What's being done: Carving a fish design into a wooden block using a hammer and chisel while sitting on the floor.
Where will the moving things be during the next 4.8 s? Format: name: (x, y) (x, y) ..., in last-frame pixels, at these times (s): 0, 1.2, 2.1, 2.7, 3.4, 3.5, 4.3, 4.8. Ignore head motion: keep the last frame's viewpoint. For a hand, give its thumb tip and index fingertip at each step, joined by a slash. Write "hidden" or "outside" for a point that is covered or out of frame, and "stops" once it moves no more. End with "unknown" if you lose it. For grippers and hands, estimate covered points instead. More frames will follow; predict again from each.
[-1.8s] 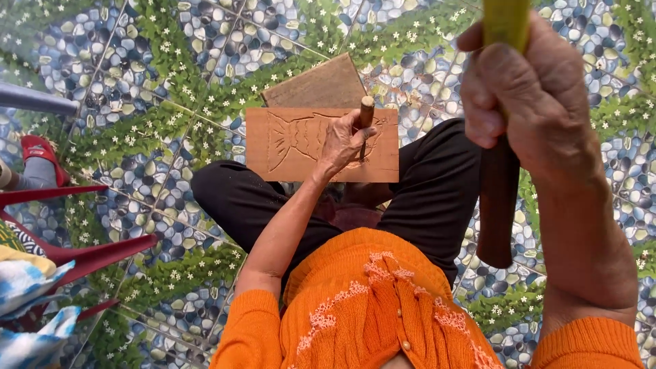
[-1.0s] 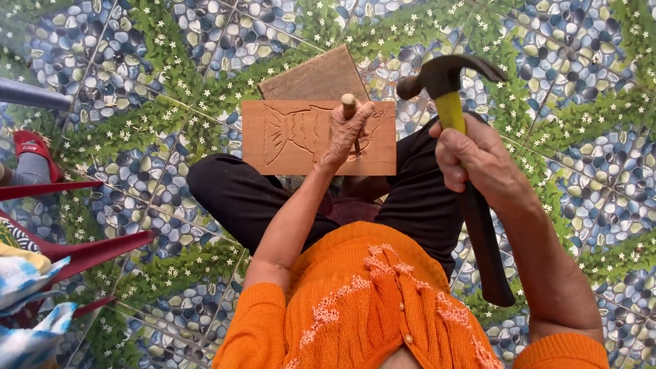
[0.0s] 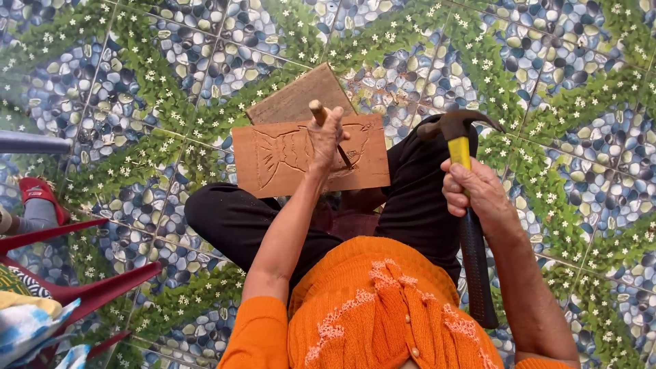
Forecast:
claw hammer with yellow and black handle: (465, 195) (469, 186) (468, 187) (470, 186) (468, 187) (468, 187) (459, 189) (406, 162)
wooden-handled chisel: (330, 133) (342, 189) (341, 175) (337, 176) (341, 136) (339, 136) (336, 138) (338, 142)
left hand: (341, 105)/(334, 119) (352, 186)/(355, 164) (349, 167)/(351, 166) (346, 170)/(349, 166) (359, 118)/(354, 124) (355, 117)/(350, 123) (352, 119)/(346, 128) (360, 126)/(353, 135)
right hand: (456, 165)/(445, 166) (461, 168)/(458, 164) (462, 169)/(457, 167) (465, 167)/(460, 166) (465, 165)/(458, 165) (465, 165)/(459, 166) (450, 172)/(445, 170) (376, 144)/(383, 153)

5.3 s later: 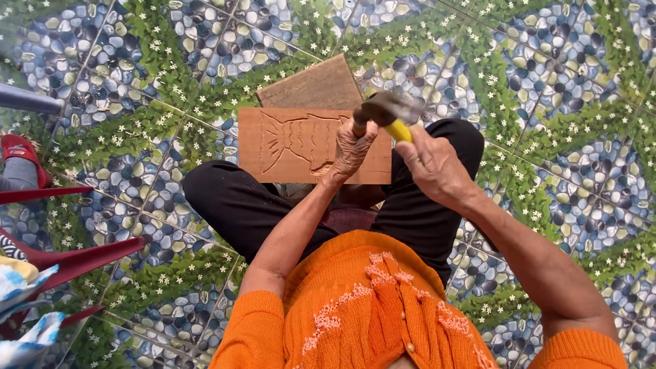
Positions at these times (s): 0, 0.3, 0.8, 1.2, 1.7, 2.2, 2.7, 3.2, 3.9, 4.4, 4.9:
claw hammer with yellow and black handle: (425, 159) (444, 164) (484, 196) (465, 196) (448, 178) (441, 174) (440, 176) (438, 179) (464, 139) (456, 139) (452, 132)
wooden-handled chisel: (356, 138) (352, 133) (356, 135) (364, 137) (371, 142) (368, 143) (366, 143) (367, 145) (363, 137) stops
left hand: (380, 124)/(369, 131) (379, 121)/(367, 131) (380, 107)/(372, 120) (395, 117)/(382, 129) (395, 129)/(385, 137) (396, 127)/(388, 132) (398, 130)/(385, 136) (392, 135)/(385, 133) (386, 122)/(376, 133) stops
right hand: (400, 136)/(405, 148) (436, 145)/(418, 154) (494, 166)/(474, 171) (467, 166)/(451, 172) (430, 157)/(418, 161) (425, 153)/(413, 158) (423, 150)/(416, 160) (417, 161)/(417, 170) (442, 109)/(435, 125) (431, 114)/(427, 123) (425, 111)/(429, 121)

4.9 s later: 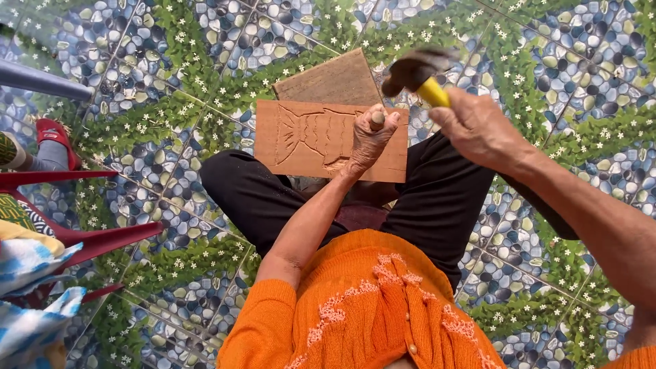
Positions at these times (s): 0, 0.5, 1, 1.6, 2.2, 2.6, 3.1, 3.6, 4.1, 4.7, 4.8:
claw hammer with yellow and black handle: (463, 128) (456, 137) (490, 176) (499, 195) (466, 155) (471, 164) (466, 162) (472, 159) (526, 182) (527, 192) (521, 189)
wooden-handled chisel: (373, 130) (377, 130) (377, 116) (379, 128) (385, 139) (389, 143) (385, 141) (385, 143) (380, 127) (383, 131) (383, 136)
left hand: (399, 113)/(386, 124) (402, 116)/(389, 127) (402, 88)/(392, 98) (405, 113)/(392, 124) (410, 120)/(399, 129) (413, 126)/(397, 140) (406, 126)/(401, 128) (406, 127)/(394, 141) (402, 100)/(391, 111) (403, 119)/(391, 129) (404, 125)/(390, 135)
right hand: (436, 106)/(440, 116) (423, 120)/(430, 129) (475, 154)/(468, 164) (497, 174)/(485, 183) (434, 139)/(445, 143) (437, 151)/(443, 153) (427, 148)/(446, 150) (435, 141)/(452, 149) (517, 156)/(499, 175) (522, 169)/(510, 181) (513, 168)/(503, 179)

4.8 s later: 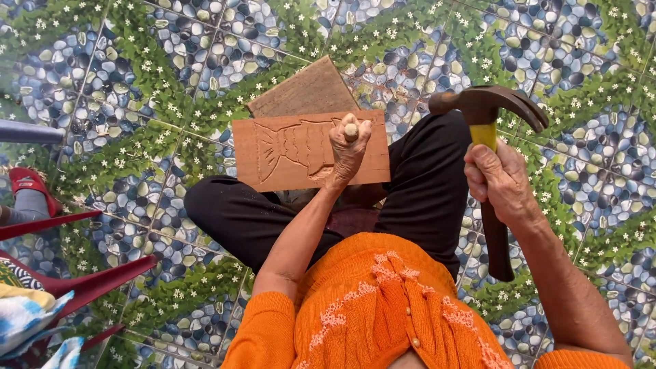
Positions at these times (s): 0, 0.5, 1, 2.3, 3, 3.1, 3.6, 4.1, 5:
claw hammer with yellow and black handle: (488, 169) (474, 186) (467, 184) (483, 190) (479, 195) (477, 197) (407, 210) (374, 198) (384, 196)
wooden-handled chisel: (351, 138) (321, 169) (313, 188) (273, 195) (195, 207) (200, 208) (213, 206) (188, 221) (204, 216)
wooden board with carved fish: (311, 151) (311, 151) (311, 151) (308, 149) (228, 100) (234, 103) (252, 102) (211, 110) (240, 102)
left hand: (369, 123)/(357, 136) (318, 150)/(319, 165) (319, 162)/(314, 164) (266, 166)/(255, 173) (148, 176)/(155, 175) (157, 176)/(163, 176) (169, 172)/(174, 173) (138, 195)/(146, 192) (155, 187)/(165, 183)
right hand: (476, 150)/(470, 162) (468, 157)/(459, 171) (456, 164)/(456, 174) (477, 166)/(479, 182) (472, 173)/(473, 187) (467, 175)/(468, 187) (382, 191)/(388, 198) (351, 190)/(353, 185) (380, 209)/(380, 197)

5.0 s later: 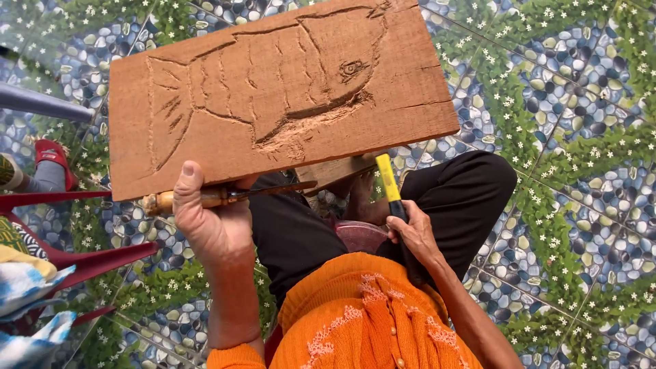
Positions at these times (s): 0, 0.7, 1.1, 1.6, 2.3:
claw hammer with yellow and black handle: (396, 207) (381, 209) (468, 209) (460, 214) (466, 212)
wooden-handled chisel: (226, 195) (201, 206) (246, 184) (264, 167) (284, 164)
wooden board with carved fish: (279, 92) (244, 107) (286, 105) (300, 104) (317, 122)
left hand: (187, 159)/(195, 157) (156, 172)/(164, 170) (219, 156)/(222, 153) (245, 131)/(243, 135) (276, 133)/(272, 135)
right hand: (389, 219)/(391, 208) (376, 221)/(376, 213) (455, 246)/(465, 219) (446, 233)/(449, 221) (454, 226)/(454, 218)

